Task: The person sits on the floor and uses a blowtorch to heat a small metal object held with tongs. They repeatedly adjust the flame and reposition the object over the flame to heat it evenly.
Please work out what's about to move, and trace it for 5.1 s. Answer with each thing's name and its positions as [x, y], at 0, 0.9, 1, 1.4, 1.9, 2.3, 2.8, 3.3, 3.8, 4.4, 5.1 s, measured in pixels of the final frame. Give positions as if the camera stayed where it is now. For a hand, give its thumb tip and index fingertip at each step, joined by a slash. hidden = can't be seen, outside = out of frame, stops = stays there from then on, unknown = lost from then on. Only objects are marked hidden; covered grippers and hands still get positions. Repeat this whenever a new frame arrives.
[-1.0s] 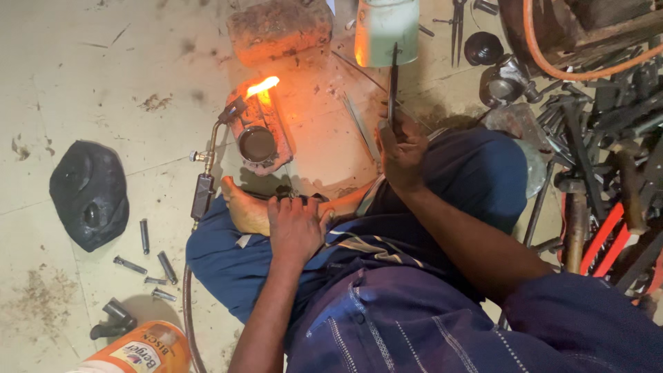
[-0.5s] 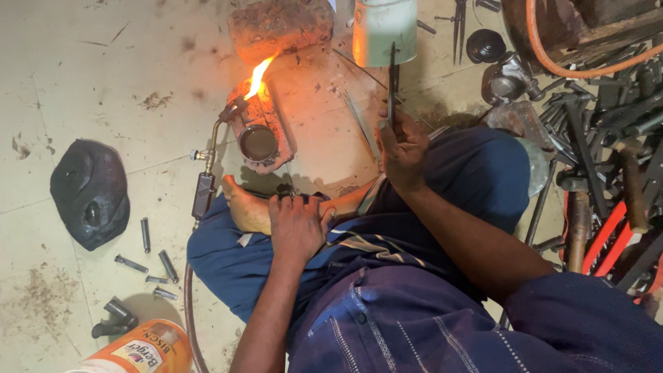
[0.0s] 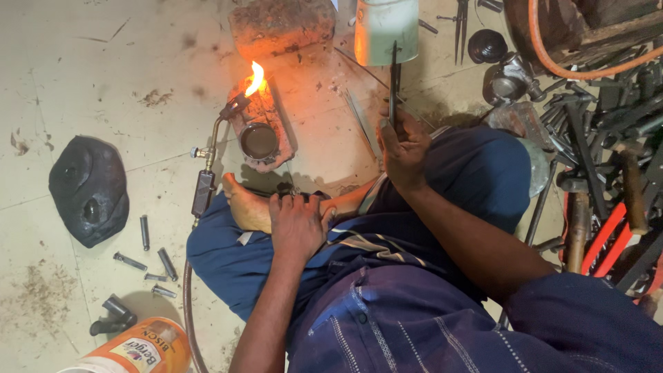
metal tongs: [393, 91] [372, 97] [366, 100] [317, 91] [306, 94] [309, 98] [307, 96] [309, 100] stops
whitish metal cup-shaped vessel: [386, 26] [353, 39] [345, 43] [295, 39] [282, 47] [284, 53] stops
right hand: [383, 124]/[383, 113] [368, 122]/[365, 126] [364, 125]/[363, 127] [317, 111]/[316, 115] [306, 112]/[306, 114] [311, 117]/[309, 112] [312, 118]/[311, 109] [316, 118]/[315, 103] [317, 123]/[316, 104] stops

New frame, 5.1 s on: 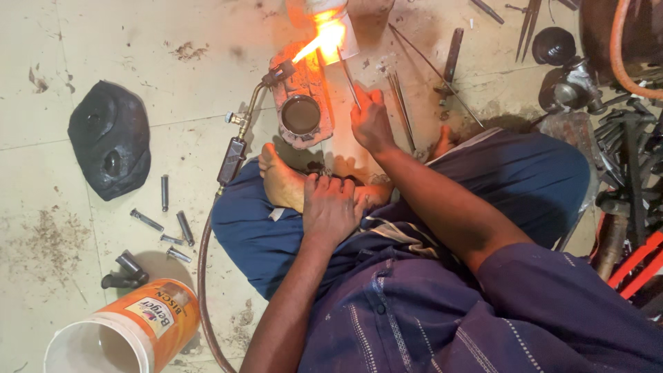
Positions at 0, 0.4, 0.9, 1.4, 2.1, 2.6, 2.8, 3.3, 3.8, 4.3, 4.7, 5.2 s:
gas blowtorch with hose: [243, 127] [243, 127] [243, 127] [243, 127] [243, 127] [243, 127] [243, 127] [243, 127] [247, 112] [227, 114] [256, 172] [254, 102]
metal tongs: [350, 83] [345, 84] [346, 90] [363, 72] [423, 77] [438, 90] [439, 90] [439, 88] [423, 84] [439, 73] [441, 66] [435, 74]
whitish metal cup-shaped vessel: [331, 29] [330, 28] [331, 30] [335, 31] [372, 47] [391, 62] [391, 63] [395, 50] [377, 35] [399, 15] [404, 8] [399, 21]
left hand: [365, 198]/[346, 194] [365, 198]/[348, 190] [364, 198]/[348, 193] [363, 198]/[348, 193] [361, 206]/[346, 204] [360, 217]/[346, 200] [359, 216]/[346, 195] [341, 200]/[336, 191] [245, 126]/[231, 126] [224, 160]/[210, 152] [233, 193]/[215, 181] [252, 138]/[236, 123]
right hand: [356, 107]/[357, 84] [355, 109]/[353, 84] [351, 108]/[351, 79] [366, 92]/[357, 80] [435, 95]/[428, 100] [449, 101]/[438, 102] [448, 102]/[436, 106] [438, 101]/[430, 101] [427, 102]/[417, 103] [438, 91]/[428, 96] [441, 93]/[429, 96] [433, 93]/[423, 96]

